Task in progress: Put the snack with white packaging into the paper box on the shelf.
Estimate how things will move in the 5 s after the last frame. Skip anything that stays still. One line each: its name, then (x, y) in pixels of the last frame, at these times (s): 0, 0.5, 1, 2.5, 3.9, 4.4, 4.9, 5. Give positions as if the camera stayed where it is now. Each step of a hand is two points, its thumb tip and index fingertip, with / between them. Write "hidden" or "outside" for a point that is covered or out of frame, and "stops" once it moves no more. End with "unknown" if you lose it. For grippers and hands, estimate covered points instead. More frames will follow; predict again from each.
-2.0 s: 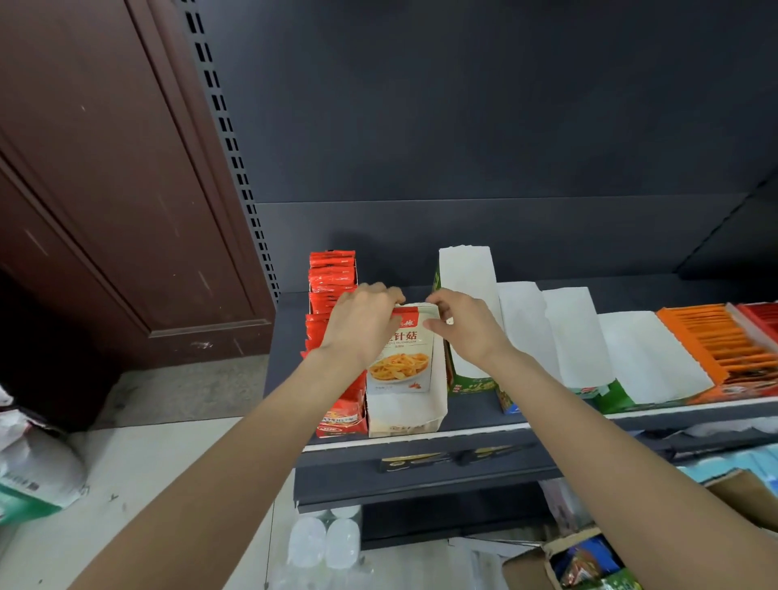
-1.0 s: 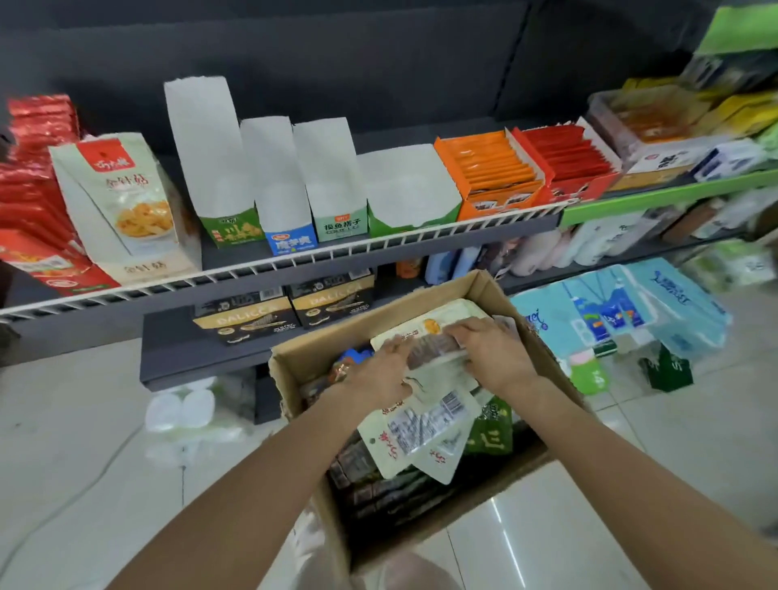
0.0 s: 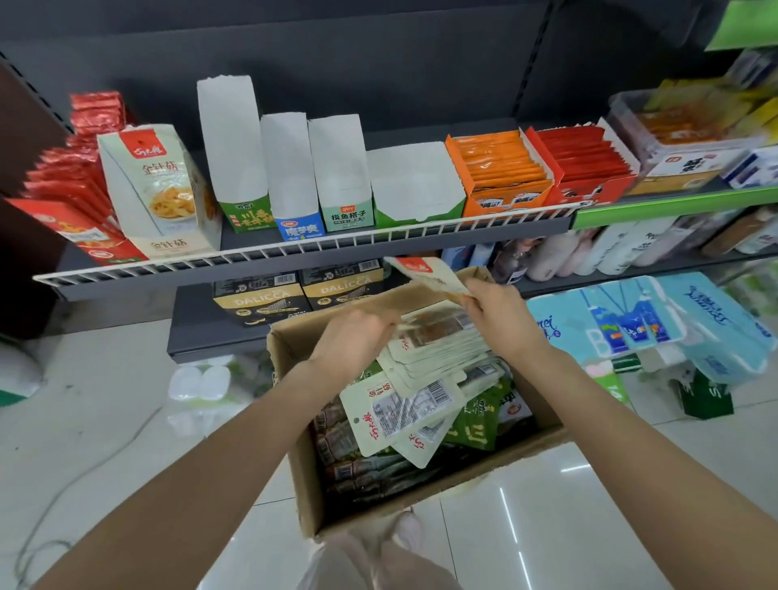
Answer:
white enoki snack packets: (430, 275) (310, 275) (165, 168) (161, 185) (161, 185) (161, 185) hidden hidden
white enoki snack packets: hidden hidden hidden hidden (428, 295) (299, 261) (120, 155) (108, 145)
left hand: (391, 320)/(397, 323) (291, 208)/(290, 203) (83, 89)/(97, 89) (175, 150)/(190, 145) (396, 325)/(401, 329) (284, 207)/(295, 198) (67, 97)/(78, 94) (59, 83)/(74, 85)
right hand: (465, 294)/(455, 287) (316, 258)/(311, 247) (172, 145)/(165, 146) (206, 162)/(199, 153) (464, 301)/(464, 314) (332, 252)/(310, 255) (147, 146)/(146, 150) (134, 137)/(137, 140)

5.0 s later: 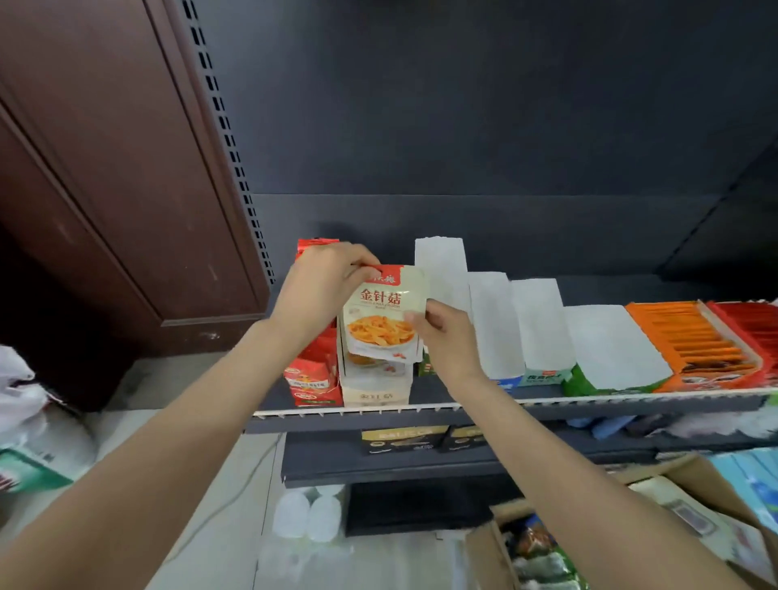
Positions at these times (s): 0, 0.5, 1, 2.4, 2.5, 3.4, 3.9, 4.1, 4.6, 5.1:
white enoki snack packets: (383, 315) (369, 330) (386, 339) (386, 339) (386, 339) hidden hidden hidden hidden hidden
white enoki snack packets: hidden hidden hidden (658, 499) (651, 497) (434, 351) (378, 311) (376, 325) (373, 338) (372, 337)
left hand: (372, 266)/(376, 265) (364, 290)/(366, 288) (388, 298)/(395, 281) (646, 567)/(638, 562) (657, 541)/(648, 541) (428, 302)/(430, 299) (370, 262)/(375, 262) (368, 275)/(372, 275) (370, 293)/(374, 284) (512, 389)/(512, 373)
right hand: (408, 309)/(400, 308) (389, 300)/(397, 272) (420, 303)/(412, 292) (731, 520)/(708, 511) (732, 516)/(709, 509) (460, 338)/(452, 344) (400, 303)/(400, 307) (400, 298)/(403, 288) (389, 299)/(388, 285) (542, 411)/(524, 397)

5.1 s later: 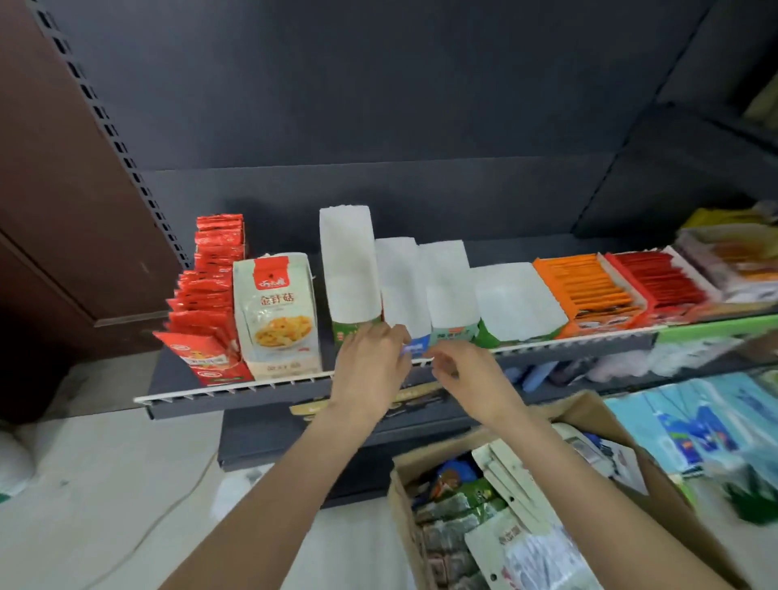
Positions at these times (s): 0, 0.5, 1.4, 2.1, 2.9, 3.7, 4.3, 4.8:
white enoki snack packets: hidden (542, 468) (558, 438) (351, 357) (274, 300) (291, 319) stops
white enoki snack packets: hidden hidden hidden hidden hidden hidden (537, 463) (548, 443)
left hand: (403, 346)/(407, 332) (560, 509)/(520, 445) (548, 440)/(540, 443) (331, 300)/(332, 294) (270, 249)/(270, 252) (297, 280)/(303, 267) (541, 479)/(524, 450) (538, 504)/(504, 445)
right hand: (436, 365)/(422, 354) (560, 506)/(552, 444) (588, 438)/(599, 464) (371, 330)/(361, 334) (287, 258)/(292, 245) (336, 292)/(325, 278) (566, 469)/(552, 442) (592, 453)/(584, 456)

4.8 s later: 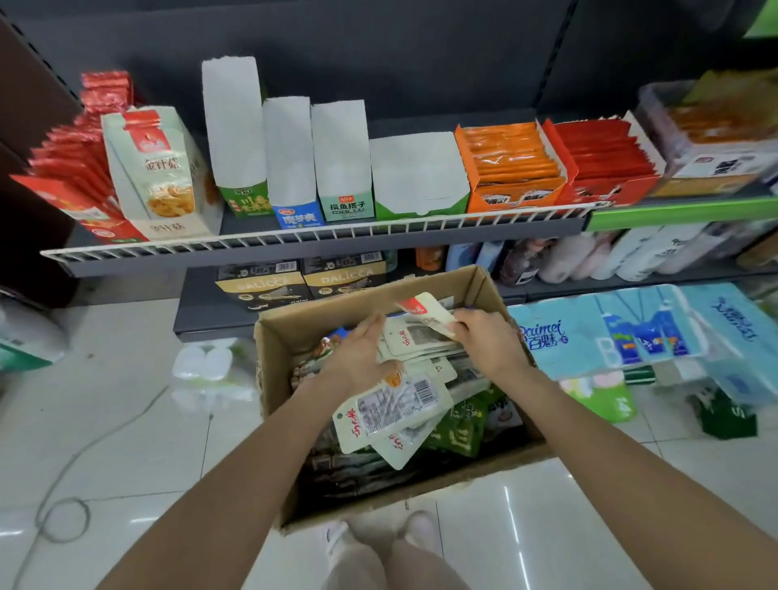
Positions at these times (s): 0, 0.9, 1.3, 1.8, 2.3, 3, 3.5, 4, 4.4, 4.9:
white enoki snack packets: (429, 314) (300, 248) (139, 162) (143, 154) (155, 182) stops
white enoki snack packets: hidden hidden hidden hidden hidden hidden (419, 335) (432, 321) (394, 314) (230, 220)
left hand: (398, 361)/(383, 312) (277, 184)/(286, 179) (93, 83)/(107, 85) (85, 87)/(105, 94) (122, 120)/(132, 115) (367, 306)/(375, 298) (405, 366)/(394, 357) (402, 358)/(400, 340) (388, 265)/(388, 261) (195, 165)/(191, 126)
right hand: (454, 317)/(452, 322) (325, 228)/(300, 232) (146, 141)/(148, 152) (149, 136)/(162, 142) (151, 133)/(156, 123) (416, 320)/(409, 312) (436, 358)/(428, 334) (459, 329)/(467, 347) (421, 289)/(438, 312) (223, 202)/(214, 205)

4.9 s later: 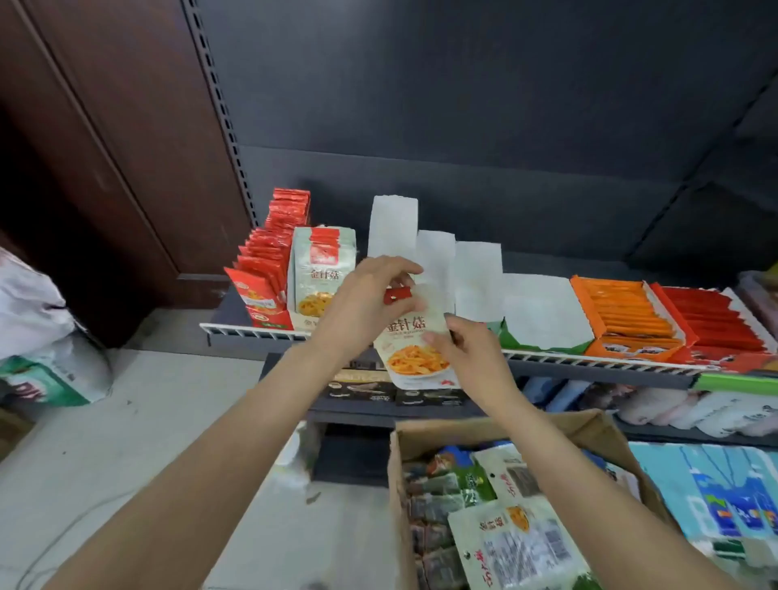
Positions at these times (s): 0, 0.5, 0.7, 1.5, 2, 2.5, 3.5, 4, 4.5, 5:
white enoki snack packets: (415, 342) (321, 258) (321, 266) (320, 284) (320, 284) (320, 284) (320, 284) hidden hidden hidden
white enoki snack packets: hidden hidden hidden hidden (519, 465) (529, 470) (499, 404) (350, 270) (328, 286) (322, 291)
left hand: (420, 302)/(422, 271) (304, 216)/(312, 217) (307, 223)/(314, 222) (378, 290)/(388, 279) (518, 477)/(504, 441) (504, 515)/(471, 470) (473, 370)/(473, 378) (322, 233)/(318, 232) (296, 253)/(300, 238) (307, 241)/(312, 237)
right hand: (424, 331)/(418, 333) (330, 250)/(333, 248) (332, 261)/(339, 257) (398, 297)/(392, 291) (534, 477)/(534, 445) (564, 485)/(557, 465) (532, 399)/(521, 402) (375, 269)/(367, 259) (345, 261)/(351, 255) (337, 255)/(343, 244)

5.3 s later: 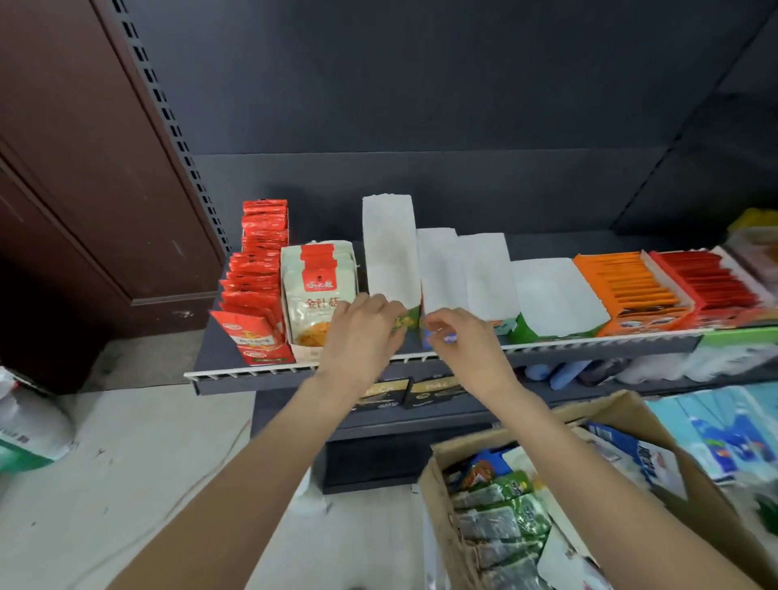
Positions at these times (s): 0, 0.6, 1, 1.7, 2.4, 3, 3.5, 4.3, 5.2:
white enoki snack packets: hidden (567, 482) (572, 459) (591, 447) (401, 327) (322, 294) (320, 306) stops
left hand: (402, 319)/(404, 305) (615, 551)/(567, 480) (592, 491)/(571, 453) (584, 435)/(578, 429) (377, 292)/(386, 281) (285, 252)/(293, 251) (289, 259)/(298, 259) (567, 419)/(565, 404) (561, 495)/(563, 473)
right hand: (431, 335)/(419, 320) (624, 495)/(588, 459) (618, 495)/(595, 464) (632, 432)/(629, 446) (427, 305)/(418, 300) (344, 273)/(346, 277) (335, 271)/(337, 265) (586, 427)/(574, 417) (653, 463)/(625, 443)

